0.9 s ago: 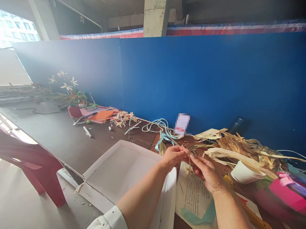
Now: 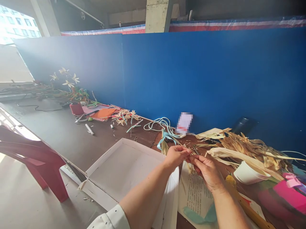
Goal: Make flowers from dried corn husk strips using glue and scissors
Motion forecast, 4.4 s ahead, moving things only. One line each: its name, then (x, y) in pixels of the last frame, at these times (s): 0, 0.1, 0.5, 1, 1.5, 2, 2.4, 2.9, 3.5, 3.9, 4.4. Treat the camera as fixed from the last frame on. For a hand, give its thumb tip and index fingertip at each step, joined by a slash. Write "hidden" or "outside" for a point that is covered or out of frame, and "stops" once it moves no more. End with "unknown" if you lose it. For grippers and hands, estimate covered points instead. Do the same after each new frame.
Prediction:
right hand: (189, 158)/(186, 156) (190, 157)/(187, 155) (192, 155)/(189, 155) (191, 155)/(188, 154) (192, 156)/(188, 158) (188, 160)/(185, 157) (187, 160)/(184, 157) (190, 155)/(187, 160) (190, 155)/(188, 155) (191, 154)/(188, 154) (193, 153)/(193, 153)

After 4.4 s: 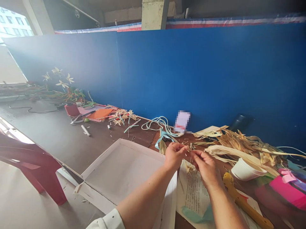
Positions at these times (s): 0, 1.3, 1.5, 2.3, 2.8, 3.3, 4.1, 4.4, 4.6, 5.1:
small corn husk flower piece: (190, 149) (200, 150) (202, 149) (194, 149) (189, 147) (189, 147) (189, 147) (187, 146) stops
left hand: (187, 147)/(187, 148) (188, 166)/(188, 168) (190, 161)/(191, 162) (192, 149)/(187, 151) (191, 148)/(187, 150) unknown
right hand: (191, 152)/(190, 152) (199, 149)/(199, 149) (200, 149)/(200, 149) (194, 151)/(193, 151) (190, 152)/(190, 153) (189, 152)/(188, 153) (188, 152)/(188, 154) (188, 152)/(188, 154) stops

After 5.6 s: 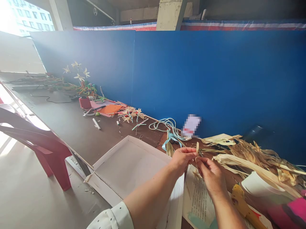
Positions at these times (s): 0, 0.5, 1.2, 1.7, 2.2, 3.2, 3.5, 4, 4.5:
small corn husk flower piece: (197, 149) (197, 149) (197, 149) (201, 153) (204, 158) stops
left hand: (201, 153)/(197, 152) (202, 154)/(196, 152) (201, 153)/(195, 150) (202, 159)/(196, 152) (207, 165)/(202, 158) (210, 162)/(202, 162) (211, 162)/(202, 162) (209, 161)/(203, 162) (208, 161)/(203, 162)
right hand: (196, 158)/(195, 159) (196, 158)/(195, 160) (195, 158)/(195, 157) (203, 157)/(201, 156) (205, 157)/(205, 157) stops

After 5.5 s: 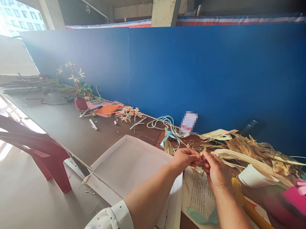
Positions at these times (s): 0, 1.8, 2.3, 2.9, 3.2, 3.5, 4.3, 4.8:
yellow hot glue gun: (248, 205) hidden (230, 178) (217, 172) (215, 173) stops
small corn husk flower piece: (202, 153) (200, 152) (199, 151) stops
left hand: (205, 156)/(200, 158) (202, 153)/(198, 156) (200, 151)/(197, 155) (198, 148)/(195, 152) (196, 150)/(195, 153) stops

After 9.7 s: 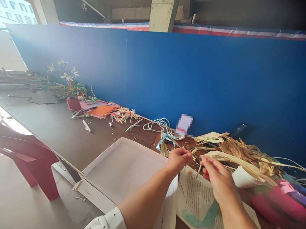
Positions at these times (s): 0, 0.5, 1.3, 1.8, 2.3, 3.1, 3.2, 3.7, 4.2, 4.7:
small corn husk flower piece: (194, 151) (195, 154) (197, 157) (197, 156) stops
right hand: (204, 159)/(203, 158) (197, 155)/(196, 156) unknown

